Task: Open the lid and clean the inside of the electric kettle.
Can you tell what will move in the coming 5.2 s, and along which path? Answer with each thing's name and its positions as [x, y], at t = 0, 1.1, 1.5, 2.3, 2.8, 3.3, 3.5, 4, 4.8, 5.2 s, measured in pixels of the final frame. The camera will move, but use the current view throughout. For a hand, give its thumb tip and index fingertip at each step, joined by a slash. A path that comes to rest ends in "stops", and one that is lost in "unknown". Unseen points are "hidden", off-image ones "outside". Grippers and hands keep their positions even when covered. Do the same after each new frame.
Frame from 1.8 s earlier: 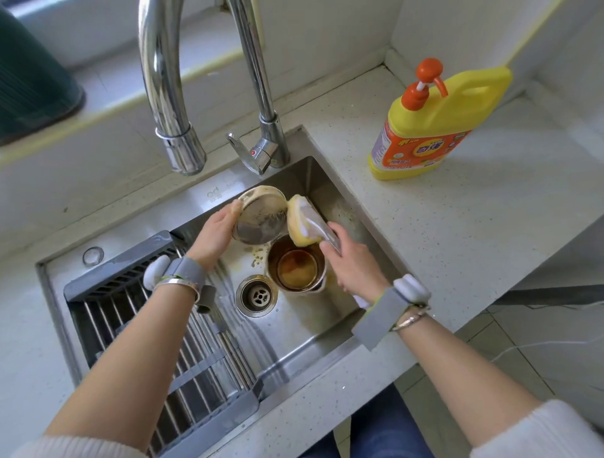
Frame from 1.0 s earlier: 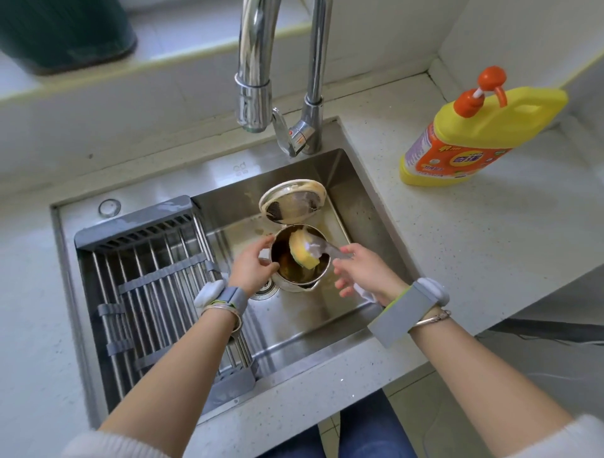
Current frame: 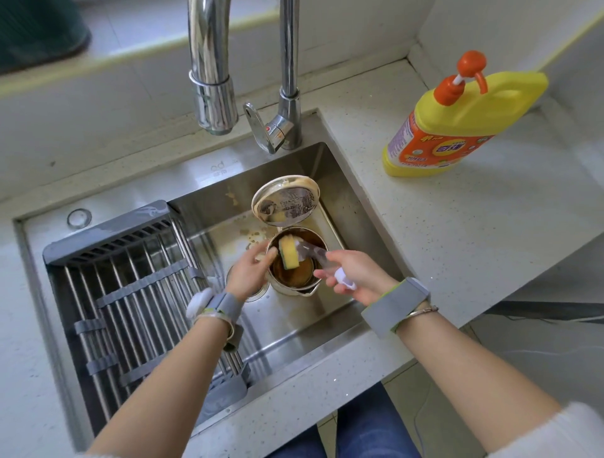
white electric kettle: [295, 260] [306, 264] [310, 261] [310, 254] [315, 251] [312, 247] [312, 248] [313, 249] [304, 261] [298, 259]
yellow sponge brush with clear handle: [310, 253] [324, 266] [327, 266] [321, 259] [324, 253] [331, 243] [323, 247] [310, 250] [306, 274] [297, 273]
left hand: [275, 246]/[271, 238] [279, 255]/[288, 241] [283, 255]/[288, 242] [283, 244]/[292, 229] [298, 240]/[288, 206] [301, 201]/[297, 202] [295, 238]/[290, 228] [291, 236]/[295, 226] [285, 242]/[290, 228] [277, 250]/[276, 233]
right hand: [324, 258]/[320, 260] [340, 256]/[323, 241] [344, 258]/[326, 242] [350, 258]/[344, 262] [344, 242]/[346, 243] [340, 248]/[340, 228] [335, 255]/[327, 242] [316, 255]/[320, 245] [310, 267]/[303, 256] [300, 265]/[293, 259]

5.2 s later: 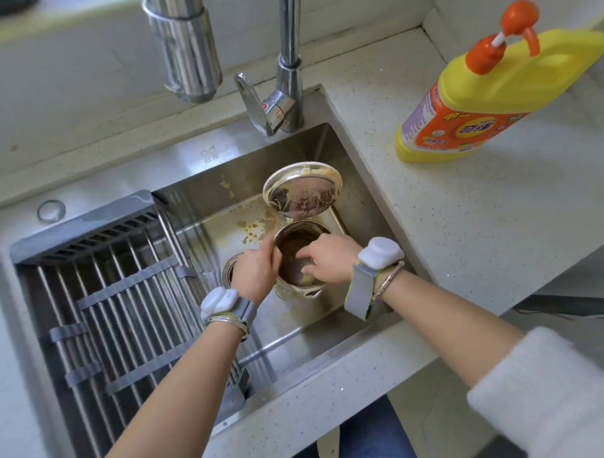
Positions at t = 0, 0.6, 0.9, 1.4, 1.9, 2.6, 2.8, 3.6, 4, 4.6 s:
white electric kettle: [300, 256] [303, 253] [303, 253] [305, 254] [301, 255] [305, 256] [304, 253] [306, 255] [309, 251] [316, 245]
yellow sponge brush with clear handle: [299, 271] [299, 246] [307, 255] [309, 270] [312, 258] [310, 251] [303, 269] [305, 253] [308, 256] [321, 244]
left hand: [276, 245]/[275, 226] [275, 243]/[278, 228] [276, 240]/[286, 223] [278, 243]/[287, 226] [273, 241]/[277, 227] [278, 241]/[278, 231] [276, 246]/[277, 238] [280, 244]/[286, 230] [284, 254]/[285, 238] [293, 251]/[291, 234]
right hand: [303, 263]/[294, 255] [311, 250]/[305, 236] [325, 240]/[326, 239] [330, 279]/[311, 261] [324, 255]/[325, 247] [319, 261]/[308, 248] [306, 269]/[299, 254] [310, 258]/[298, 241] [314, 266]/[306, 243] [335, 259]/[315, 232]

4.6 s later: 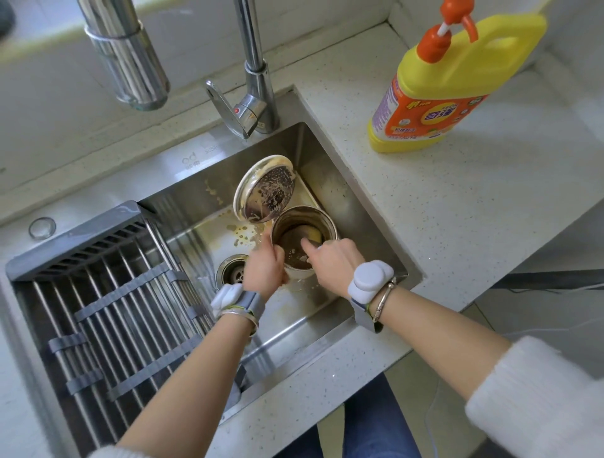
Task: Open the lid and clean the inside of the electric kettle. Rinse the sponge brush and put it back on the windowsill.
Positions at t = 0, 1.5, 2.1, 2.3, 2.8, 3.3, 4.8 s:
white electric kettle: [301, 240] [297, 250] [301, 252] [305, 253] stops
yellow sponge brush with clear handle: [304, 238] [305, 244] [316, 238] [317, 259] [310, 253] [147, 285] [141, 178]
left hand: [278, 247]/[276, 231] [273, 247]/[274, 223] [274, 244]/[277, 216] [277, 246]/[278, 221] [258, 234]/[255, 232] [96, 249]/[59, 233] [167, 149]/[129, 123]
right hand: [318, 252]/[297, 227] [328, 223]/[333, 236] [363, 259]/[347, 254] [330, 242]/[325, 241] [389, 250]/[363, 246] [254, 298]/[235, 267] [225, 113]/[204, 72]

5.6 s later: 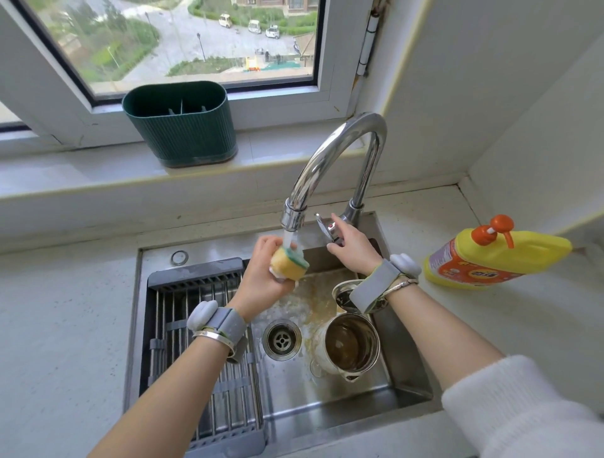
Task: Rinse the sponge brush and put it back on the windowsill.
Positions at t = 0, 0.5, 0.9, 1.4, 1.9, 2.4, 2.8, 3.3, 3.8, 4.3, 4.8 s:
yellow sponge brush with clear handle: [286, 266] [293, 257] [289, 264] [283, 259] [257, 267] [234, 267] [204, 259] [157, 118] [193, 79] [209, 82] [209, 82]
left hand: [296, 281]/[294, 249] [302, 274]/[295, 239] [300, 281]/[292, 240] [294, 275]/[290, 232] [261, 253]/[240, 232] [199, 261]/[198, 251] [154, 251]/[154, 237] [105, 144]/[111, 127] [149, 138]/[154, 104] [158, 148]/[161, 117] [280, 306]/[293, 301]
right hand: [328, 242]/[332, 210] [325, 240]/[328, 211] [321, 235]/[320, 210] [322, 206]/[331, 218] [292, 285]/[290, 263] [271, 307]/[271, 287] [238, 301]/[242, 285] [211, 153]/[201, 114] [231, 79]/[218, 79] [202, 140]/[175, 105] [374, 359]/[375, 334]

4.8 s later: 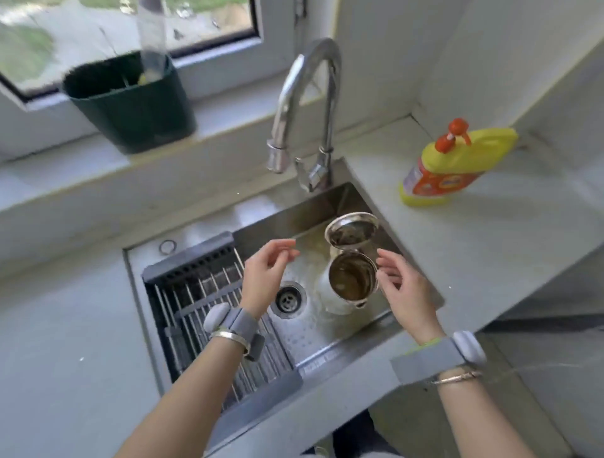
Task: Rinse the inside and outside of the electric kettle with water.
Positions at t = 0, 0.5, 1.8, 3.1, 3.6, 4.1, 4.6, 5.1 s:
white electric kettle: [349, 277] [368, 265] [325, 254] [296, 225] [299, 244] [290, 258] [278, 253] [308, 236]
left hand: [285, 253]/[295, 245] [351, 235]/[351, 227] [297, 266]/[292, 253] [292, 226]/[278, 220] [282, 241]/[270, 233] [260, 271]/[249, 256] [259, 252]/[245, 239] [289, 215]/[282, 199]
right hand: [379, 273]/[374, 253] [392, 257]/[387, 242] [332, 192]/[324, 179] [304, 173]/[303, 164] [319, 218]/[315, 215] [307, 229]/[305, 210] [299, 230]/[293, 206] [301, 235]/[296, 213]

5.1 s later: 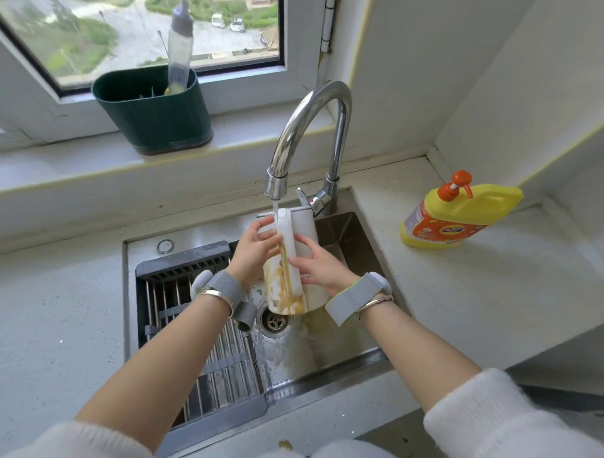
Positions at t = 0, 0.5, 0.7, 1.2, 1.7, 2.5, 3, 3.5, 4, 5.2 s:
white electric kettle: [291, 263] [276, 269] [286, 263] [286, 269] [240, 271] [261, 261] [232, 263] [251, 260] [285, 250] [297, 251]
left hand: [281, 236]/[278, 219] [246, 231]/[245, 216] [244, 230]/[246, 218] [269, 243]/[264, 226] [210, 250]/[202, 237] [237, 234]/[227, 221] [196, 235]/[184, 224] [229, 220]/[216, 212] [279, 222]/[269, 209] [293, 257]/[269, 202]
right hand: [288, 259]/[289, 235] [282, 234]/[281, 243] [297, 223]/[289, 231] [296, 233]/[284, 234] [286, 249]/[276, 234] [316, 237]/[298, 224] [298, 242]/[282, 225] [309, 241]/[299, 222] [301, 228]/[297, 213] [318, 250]/[321, 235]

